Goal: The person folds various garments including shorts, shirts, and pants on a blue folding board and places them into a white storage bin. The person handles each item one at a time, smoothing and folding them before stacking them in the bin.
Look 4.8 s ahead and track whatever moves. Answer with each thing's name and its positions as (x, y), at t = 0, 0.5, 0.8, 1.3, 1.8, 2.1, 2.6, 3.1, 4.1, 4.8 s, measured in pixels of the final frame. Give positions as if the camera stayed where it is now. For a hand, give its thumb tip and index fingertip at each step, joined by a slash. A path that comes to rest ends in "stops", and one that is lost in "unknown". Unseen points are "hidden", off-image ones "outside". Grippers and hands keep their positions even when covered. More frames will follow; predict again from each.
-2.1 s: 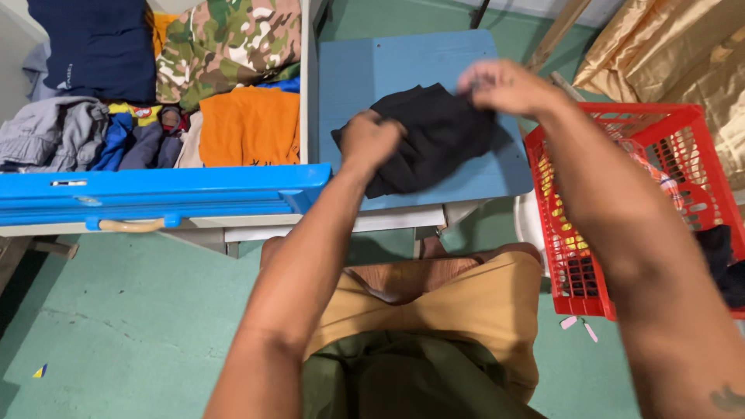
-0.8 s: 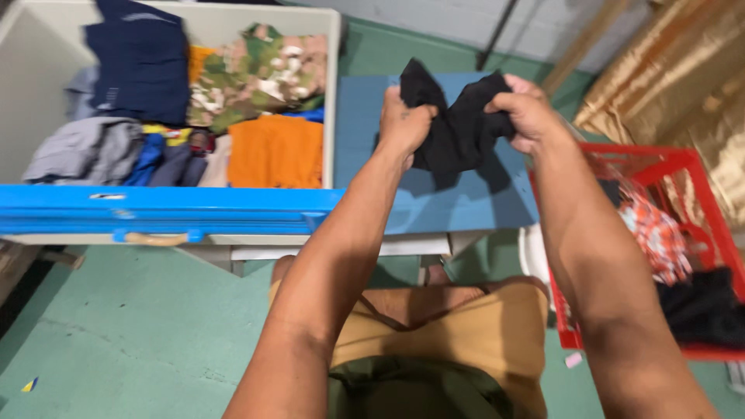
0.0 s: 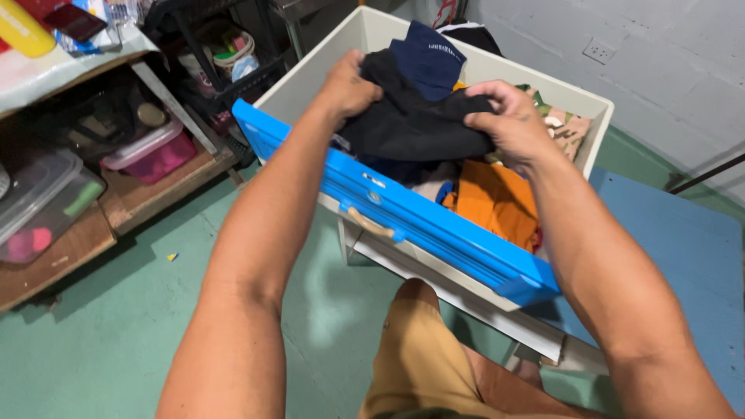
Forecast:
black garment: (413, 120) (403, 65) (389, 60) (388, 64) (387, 86) stops
left hand: (379, 94)/(372, 66) (380, 35)/outside (407, 79)/(392, 50) (409, 90)/(392, 65) (480, 133)/(480, 96) (568, 186)/(576, 147) (709, 322)/(720, 289) outside outside outside
right hand: (470, 120)/(470, 94) (428, 82)/(444, 56) (398, 100)/(411, 70) (402, 118)/(415, 92) (491, 141)/(500, 109) (578, 189)/(589, 158) (713, 319)/(726, 304) outside outside outside

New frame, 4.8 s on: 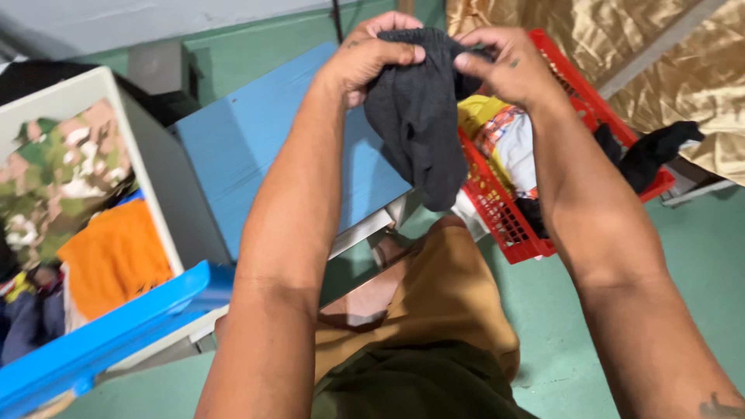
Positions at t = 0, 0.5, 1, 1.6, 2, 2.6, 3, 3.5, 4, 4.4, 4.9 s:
dark grey shorts: (419, 111) (354, 132) (307, 79) (294, 127) (307, 127) (269, 147) (260, 145) (307, 158) (312, 153) (233, 95) (21, 220)
left hand: (417, 59)/(424, 34) (313, 93)/(309, 70) unknown
right hand: (462, 64)/(460, 38) (401, 74)/(392, 63) (355, 15)/outside (360, 182)/(349, 167) (366, 105)/(385, 96) (252, 130)/(251, 119) (318, 210)/(275, 177) (340, 157)/(309, 135) (320, 132)/(331, 119) (252, 60)/(247, 27) (47, 178)/outside

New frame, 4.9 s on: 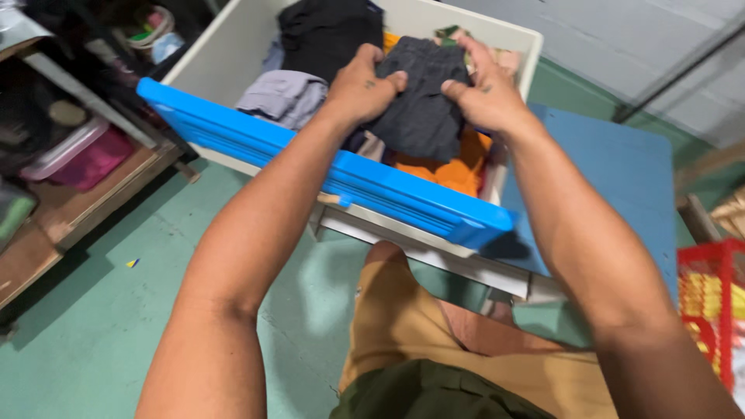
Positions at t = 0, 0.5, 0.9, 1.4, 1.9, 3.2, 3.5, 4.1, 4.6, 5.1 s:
dark grey shorts: (421, 99) (335, 44) (349, 23) (341, 33) (324, 47) stops
light blue shorts: outside outside outside outside outside outside outside outside (687, 228) (597, 204)
left hand: (403, 76)/(378, 55) (313, 24)/(290, 7) (358, 48)/(354, 19) (361, 75)/(353, 39) (471, 117)/(467, 86) outside outside outside (704, 215)/(710, 222) (587, 240)/(581, 205)
right hand: (446, 86)/(460, 36) (351, 38)/outside (360, 66)/(359, 35) (373, 93)/(372, 60) (481, 115)/(481, 87) outside outside outside outside (604, 247)/(626, 234)

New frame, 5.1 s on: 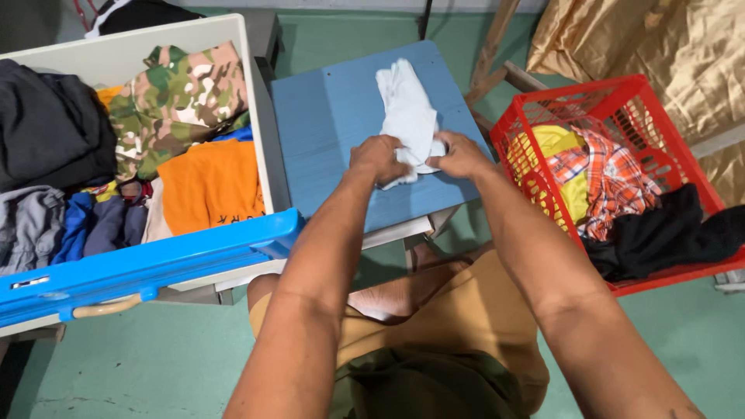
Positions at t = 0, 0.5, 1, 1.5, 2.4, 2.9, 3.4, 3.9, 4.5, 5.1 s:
light blue shorts: (407, 119) (380, 127) (394, 109) (372, 105) (369, 134) (343, 132) (376, 162) (364, 146) (266, 86) (205, 169)
left hand: (403, 162)/(385, 133) (409, 173)/(402, 140) (356, 98)/(359, 77) (363, 147)/(358, 115) (410, 166)/(403, 161) (357, 177)/(335, 170) (376, 222)/(368, 186) (372, 157)/(329, 161) (253, 101)/(206, 71) (218, 219)/(198, 157)
right hand: (427, 155)/(436, 134) (415, 157)/(416, 120) (437, 82)/(424, 56) (431, 144)/(416, 117) (416, 94)/(418, 88) (369, 194)/(341, 159) (400, 183)/(379, 170) (384, 153)/(394, 138) (294, 113)/(270, 50) (240, 206)/(220, 181)

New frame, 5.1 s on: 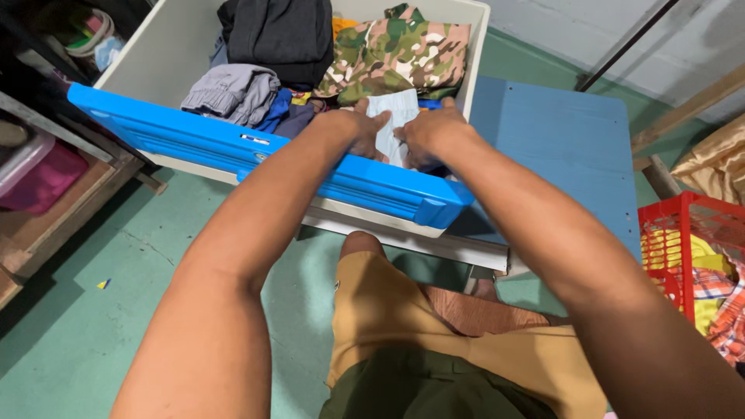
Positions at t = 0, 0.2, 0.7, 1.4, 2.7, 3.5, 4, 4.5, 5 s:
light blue shorts: (393, 122) (390, 127) (406, 152) (393, 137) stops
black garment with white patch: outside outside outside outside outside outside outside (625, 155) (569, 146)
left hand: (384, 169)/(391, 110) (378, 174)/(390, 122) (412, 153)/(417, 115) (595, 224)/(627, 181) (712, 363)/(725, 347) outside outside (574, 187)/(587, 146) (556, 169)/(555, 160)
right hand: (411, 167)/(400, 139) (413, 174)/(407, 158) (427, 154)/(424, 136) (615, 229)/(625, 201) outside outside outside (672, 213)/(666, 205) (610, 198)/(615, 192)

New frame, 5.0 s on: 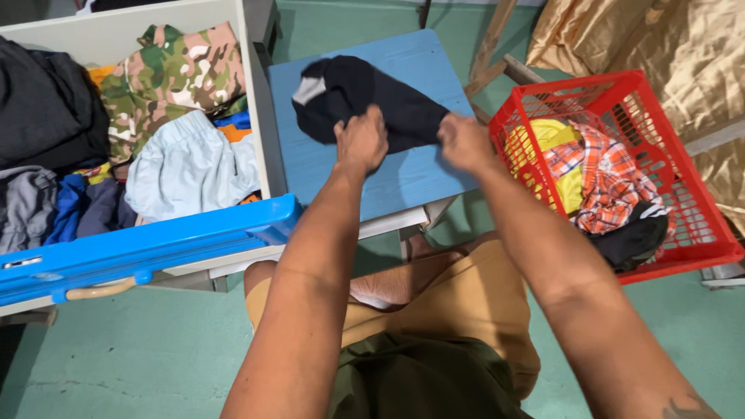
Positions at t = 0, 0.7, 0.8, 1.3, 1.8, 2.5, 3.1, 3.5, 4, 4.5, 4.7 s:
black garment with white patch: (370, 105) (412, 88) (406, 87) (393, 122) (398, 115) (374, 119) (179, 96) (7, 210) outside (45, 6) (129, 59)
left hand: (382, 126)/(380, 117) (344, 57)/(343, 39) (338, 71)/(338, 53) (420, 160)/(405, 131) (401, 113)/(407, 127) (372, 110)/(344, 130) (230, 28)/(219, 18) (69, 141)/(42, 138) outside (95, 0)/(72, 14) (182, 57)/(141, 27)
right hand: (442, 130)/(443, 123) (505, 37)/(506, 35) (492, 62)/(493, 58) (460, 126)/(488, 118) (447, 84)/(454, 75) (400, 116)/(397, 102) (291, 47)/outside (144, 132)/(133, 74) (68, 63)/(58, 3) outside (224, 52)/(209, 12)

